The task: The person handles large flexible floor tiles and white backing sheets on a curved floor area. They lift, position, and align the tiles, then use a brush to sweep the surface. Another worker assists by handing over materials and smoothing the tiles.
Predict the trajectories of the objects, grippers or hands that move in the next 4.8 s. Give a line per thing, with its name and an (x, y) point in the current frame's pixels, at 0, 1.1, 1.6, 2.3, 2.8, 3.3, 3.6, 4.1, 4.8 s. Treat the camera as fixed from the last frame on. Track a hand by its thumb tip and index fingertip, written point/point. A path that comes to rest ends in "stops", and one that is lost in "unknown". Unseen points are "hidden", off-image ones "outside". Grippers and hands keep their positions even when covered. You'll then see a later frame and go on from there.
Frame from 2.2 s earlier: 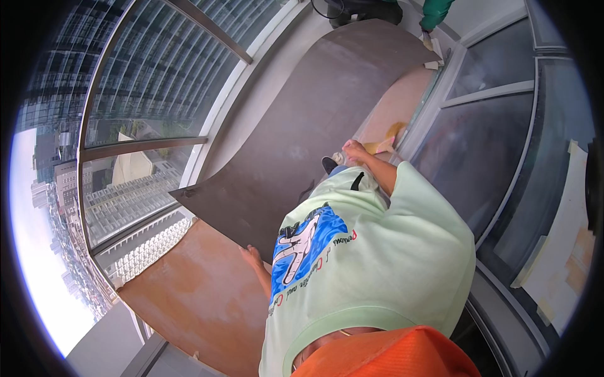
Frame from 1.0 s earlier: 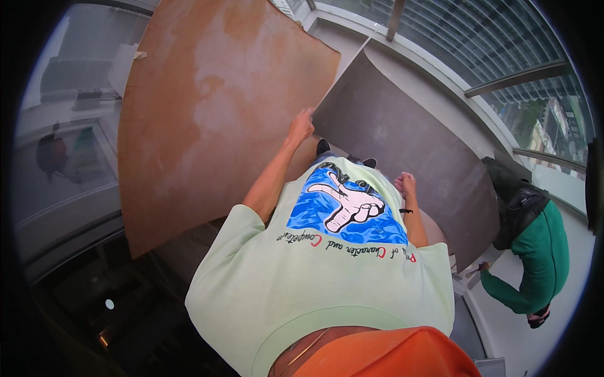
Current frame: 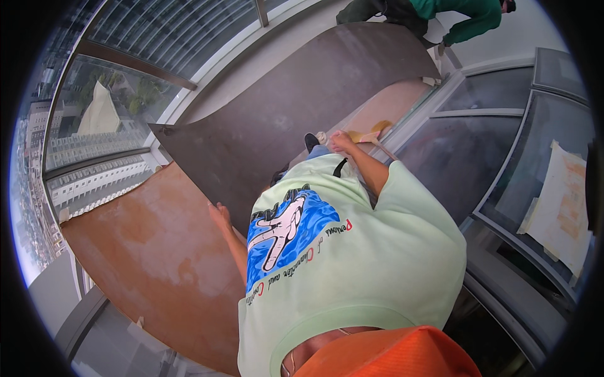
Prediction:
large gray flexible floor sheet with white reverse side: (293, 113) (275, 119) (278, 116) (279, 114) (281, 112) (279, 114) (282, 112) stops
right hand: (330, 137)/(332, 136) (315, 124)/(316, 124) (327, 129)/(328, 128) (322, 128)/(323, 128) stops

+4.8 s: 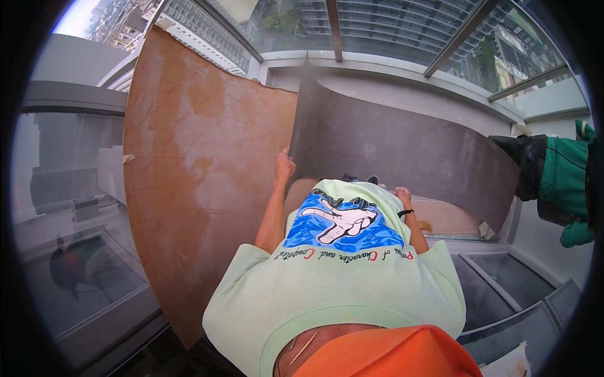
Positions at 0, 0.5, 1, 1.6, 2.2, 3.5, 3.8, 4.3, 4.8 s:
large gray flexible floor sheet with white reverse side: (394, 151) (393, 148) (392, 149) (391, 148) (388, 146) (387, 148) (374, 141) (370, 145) (380, 151)
left hand: (287, 159)/(288, 149) (287, 159)/(288, 149) (286, 158)/(287, 148) (287, 158)/(288, 148) (284, 156)/(285, 145) (274, 148)/(272, 139) (263, 140)/(258, 134) (238, 126)/(232, 124) (229, 131)/(221, 129)
right hand: (396, 187)/(396, 187) (397, 187)/(396, 187) (395, 186)/(395, 186) (397, 185)/(397, 185) (394, 187)/(394, 187) (405, 207)/(404, 207) (406, 213)/(406, 214) (393, 211)/(394, 212) (431, 237)/(432, 238)

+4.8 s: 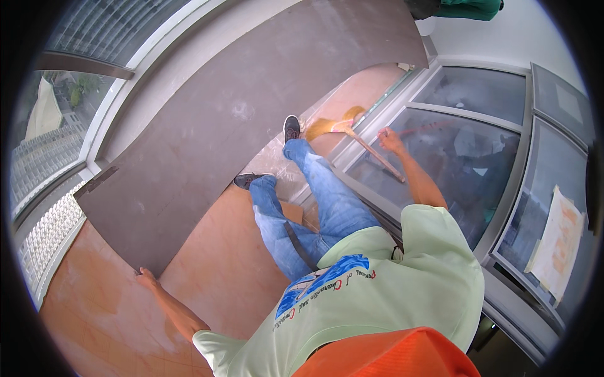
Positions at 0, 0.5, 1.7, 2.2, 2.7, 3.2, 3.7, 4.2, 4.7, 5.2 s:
large gray flexible floor sheet with white reverse side: (247, 106) (264, 92) (307, 59) (258, 96) (264, 112) (273, 89) (272, 93) (274, 99) (271, 107) (266, 108)
left hand: (138, 266)/(133, 270) (232, 275)/(227, 273) (270, 199)/(265, 197) (371, 112)/(347, 96) (315, 110)/(303, 103) (250, 90)/(244, 79) (219, 88)/(216, 79) (224, 100)/(218, 88) (220, 109)/(214, 98) (217, 118)/(212, 107)
right hand: (377, 135)/(379, 134) (412, 52)/(417, 48) (373, 47)/(377, 47) (322, 39)/(326, 37) (259, 65)/(265, 59) (377, 151)/(378, 145) (353, 176)/(349, 175) (351, 179)/(347, 177) (354, 185)/(350, 186) (350, 184)/(347, 186)

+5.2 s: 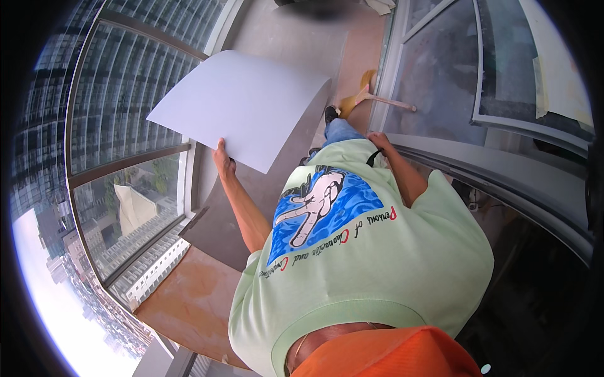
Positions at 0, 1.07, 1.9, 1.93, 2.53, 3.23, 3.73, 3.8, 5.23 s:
large gray flexible floor sheet with white reverse side: (250, 118) (252, 122) (252, 124) (252, 124) (253, 122) (253, 123) (253, 124) (253, 124) (255, 106)
left hand: (222, 138)/(221, 135) (228, 142)/(226, 138) (235, 147)/(232, 144) (234, 147)/(232, 143) (236, 146)/(234, 142) (240, 146)/(238, 142) (243, 145)/(240, 141) (243, 145)/(241, 142) (256, 116)/(253, 113)
right hand: (368, 135)/(367, 139) (367, 135)/(365, 137) (367, 137)/(365, 140) (367, 137)/(365, 139) (366, 132)/(364, 133) (365, 131)/(364, 132) (364, 130)/(363, 132) (364, 130)/(363, 132) (375, 114)/(374, 115)

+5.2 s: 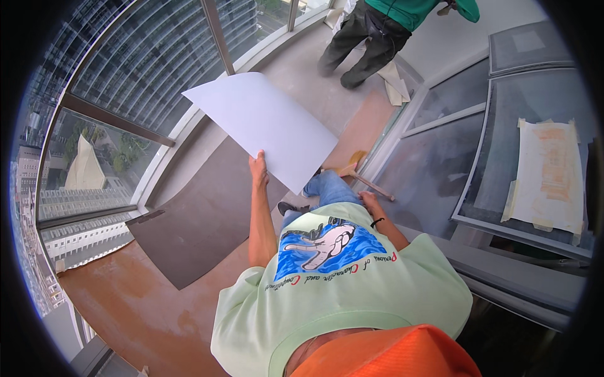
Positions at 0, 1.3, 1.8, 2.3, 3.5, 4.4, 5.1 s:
large gray flexible floor sheet with white reverse side: (264, 141) (276, 126) (274, 131) (255, 154) (237, 169) (257, 164) (240, 211)
left hand: (261, 151)/(258, 146) (343, 86)/(338, 83) (338, 98)/(331, 100) (317, 145)/(312, 144) (328, 99)/(310, 92) (267, 167)/(256, 174) (261, 252)/(260, 252)
right hand: (359, 191)/(357, 192) (353, 104)/(353, 92) (349, 77)/(346, 71) (323, 80)/(321, 76) (296, 63)/(286, 61) (331, 48)/(325, 46) (306, 71)/(300, 71)

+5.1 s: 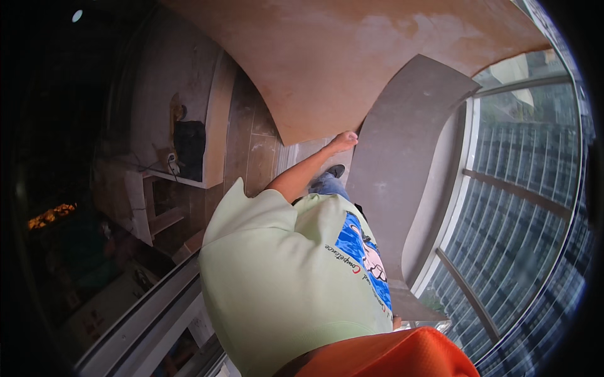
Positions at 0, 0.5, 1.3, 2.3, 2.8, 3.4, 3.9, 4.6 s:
large gray flexible floor sheet with white reverse side: (394, 170) (397, 213) (388, 243) (389, 225) (394, 229) (403, 225) (392, 221) (393, 196)
left hand: (356, 141)/(355, 138) (332, 163)/(332, 160) (348, 209)/(348, 203) (345, 205)/(347, 198) (316, 197)/(315, 192) (367, 181)/(367, 176) (325, 233)/(324, 228) (313, 229)/(312, 227)
right hand: (401, 315)/(404, 311) (385, 324)/(391, 324) (361, 343)/(367, 342) (370, 341)/(376, 340) (378, 327)/(383, 328) (384, 331)/(389, 331) (378, 322)/(383, 321) (393, 262)/(396, 257)

